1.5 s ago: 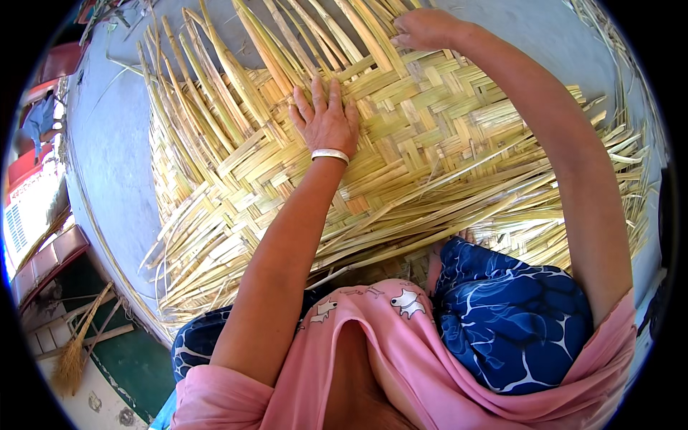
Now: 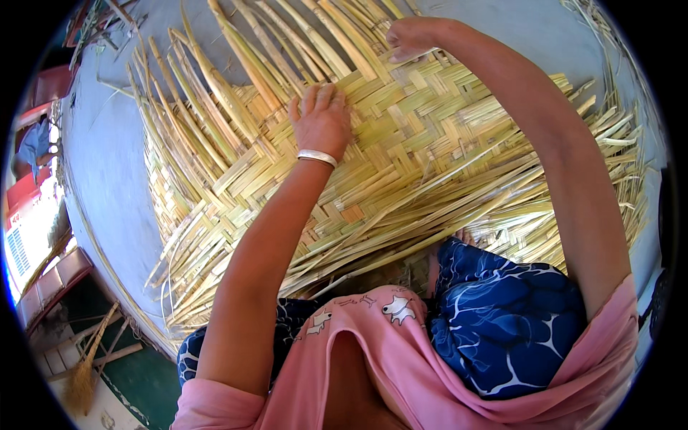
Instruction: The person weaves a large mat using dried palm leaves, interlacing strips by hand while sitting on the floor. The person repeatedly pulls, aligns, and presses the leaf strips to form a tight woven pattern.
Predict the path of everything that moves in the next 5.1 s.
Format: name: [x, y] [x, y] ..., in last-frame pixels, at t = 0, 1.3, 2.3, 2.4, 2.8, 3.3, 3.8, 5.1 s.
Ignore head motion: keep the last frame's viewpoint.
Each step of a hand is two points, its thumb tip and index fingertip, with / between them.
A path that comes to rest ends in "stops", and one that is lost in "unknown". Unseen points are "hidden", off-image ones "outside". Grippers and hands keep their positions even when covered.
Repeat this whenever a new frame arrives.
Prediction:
left hand: [348, 106]/[341, 87] [391, 42]/[375, 44] [398, 60]/[389, 59] [391, 67]/[380, 62] [387, 53]/[386, 51] [397, 72]/[382, 50] [403, 79]/[379, 55] [298, 259]/[298, 246]
right hand: [396, 59]/[400, 50] outside/[362, 3] [375, 10]/[380, 7] [377, 14]/[382, 8] [397, 37]/[399, 30] [397, 46]/[398, 33] [395, 44]/[398, 28] [420, 159]/[412, 139]

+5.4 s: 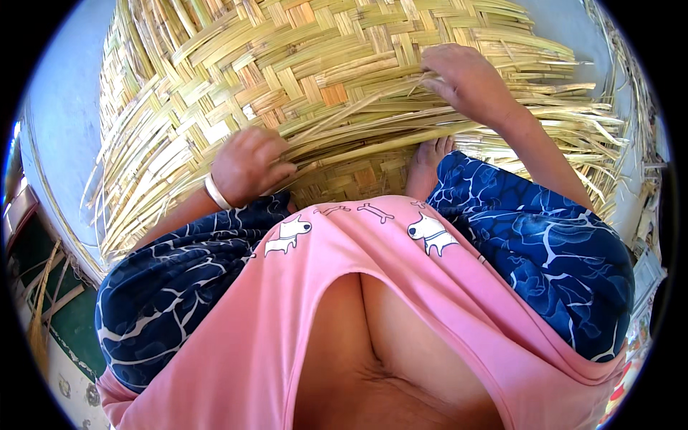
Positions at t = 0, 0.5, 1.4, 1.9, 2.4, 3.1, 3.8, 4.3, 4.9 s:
long yellow palm leaf strip: [430, 120] [434, 124] outside outside outside outside outside outside [439, 9]
thin pale palm leaf strip: hidden hidden hidden hidden [163, 152] [172, 193] [175, 249] [123, 291] [62, 284]
left hand: [289, 165]/[284, 146] [303, 169]/[294, 163] [271, 106]/[274, 117] [270, 72]/[266, 78] [211, 1]/[212, 5] [258, 110]/[247, 89] [215, 174]/[208, 165] [132, 218]/[132, 211] unknown
right hand: [430, 81]/[432, 70] [410, 135]/[395, 148] [419, 15]/[402, 16] [338, 64]/[334, 75] outside unknown

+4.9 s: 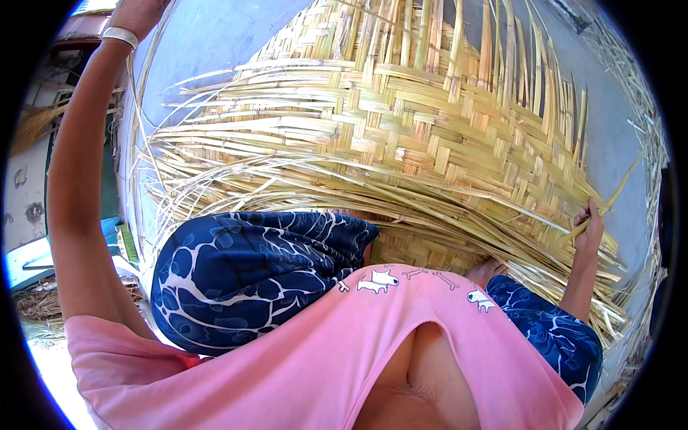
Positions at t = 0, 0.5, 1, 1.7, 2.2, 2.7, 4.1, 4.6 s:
long yellow palm leaf strip: [548, 172] [497, 152] [481, 180] [631, 206] [660, 240] hidden [356, 19] [335, 48]
thin pale palm leaf strip: [138, 107] [105, 128] [85, 143] hidden hidden hidden hidden hidden
right hand: [592, 197]/[589, 201] [588, 213]/[584, 220] [588, 214]/[583, 222] [615, 235]/[605, 233] [640, 253]/[636, 246] unknown

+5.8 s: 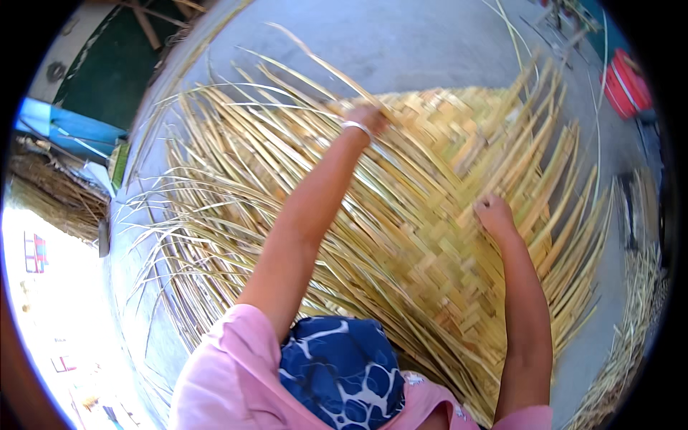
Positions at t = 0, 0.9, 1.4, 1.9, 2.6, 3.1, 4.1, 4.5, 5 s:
long yellow palm leaf strip: [414, 145] [439, 163] [434, 166] [437, 165] [431, 167] [428, 166] [459, 190] [504, 232] [505, 193]
left hand: [379, 116]/[376, 117] [399, 123]/[399, 125] [400, 130]/[394, 132] [401, 127]/[395, 128] [392, 127]/[387, 129] [393, 128]/[387, 132] [444, 185]/[444, 182] [493, 226]/[491, 216] [493, 203]/[484, 198]
right hand: [476, 204]/[480, 208] [515, 222]/[520, 231] [511, 235]/[515, 241] [498, 210]/[503, 217] [488, 218]/[491, 220] [487, 212]/[487, 214] [493, 216]/[495, 219] [526, 256]/[524, 256] [531, 223]/[532, 222]

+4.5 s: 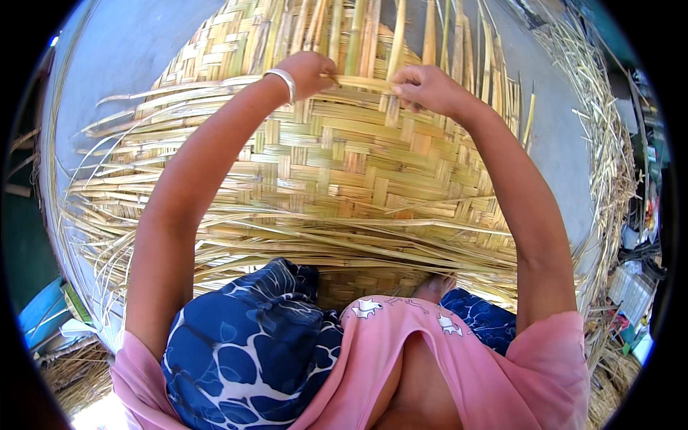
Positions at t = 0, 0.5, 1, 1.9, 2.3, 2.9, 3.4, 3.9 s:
long yellow palm leaf strip: [346, 81] [329, 46] [328, 47] [328, 47] [343, 71] [335, 86] [344, 91] [344, 91]
left hand: [336, 84]/[331, 77] [327, 65]/[317, 67] [327, 68]/[317, 68] [326, 70]/[318, 69] [332, 80]/[328, 78] [323, 96]/[321, 76] [323, 108]/[320, 77] [355, 196]/[352, 184]
right hand: [394, 87]/[396, 90] [386, 55]/[389, 54] [376, 44]/[386, 43] [373, 18]/[378, 16] [384, 26]/[382, 25] [390, 86]/[394, 68] [431, 119]/[421, 90] [444, 191]/[436, 182]

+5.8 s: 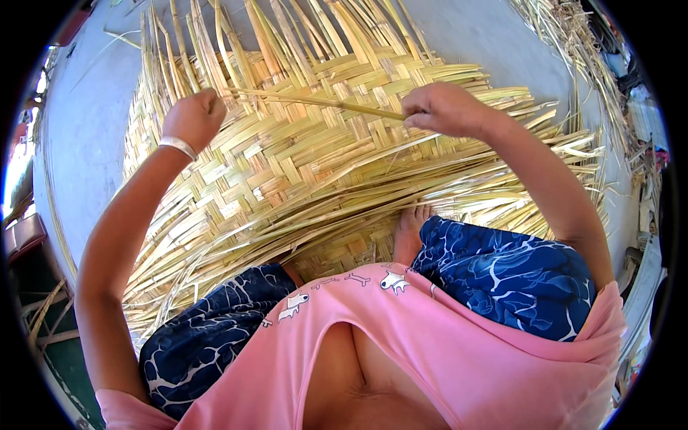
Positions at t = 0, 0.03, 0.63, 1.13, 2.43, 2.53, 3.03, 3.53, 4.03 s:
short tapered palm leaf strip: [333, 104] [327, 103] [355, 45] [321, 21] [313, 60] [317, 57] [320, 57] [284, 88] [278, 92]
left hand: [216, 100]/[210, 108] [211, 93]/[206, 100] [203, 103]/[210, 101] [221, 68]/[217, 79] [220, 114]/[219, 114] [221, 115]/[220, 115] [269, 91]/[265, 84] [260, 78]/[254, 89] [260, 78]/[259, 86]
right hand: [409, 121]/[415, 117] [403, 120]/[410, 116] [354, 34]/[357, 36] [325, 11]/[325, 17] [287, 65]/[286, 74] [289, 65]/[290, 75] [292, 70]/[290, 83] [282, 47]/[286, 37] [256, 41]/[261, 40]

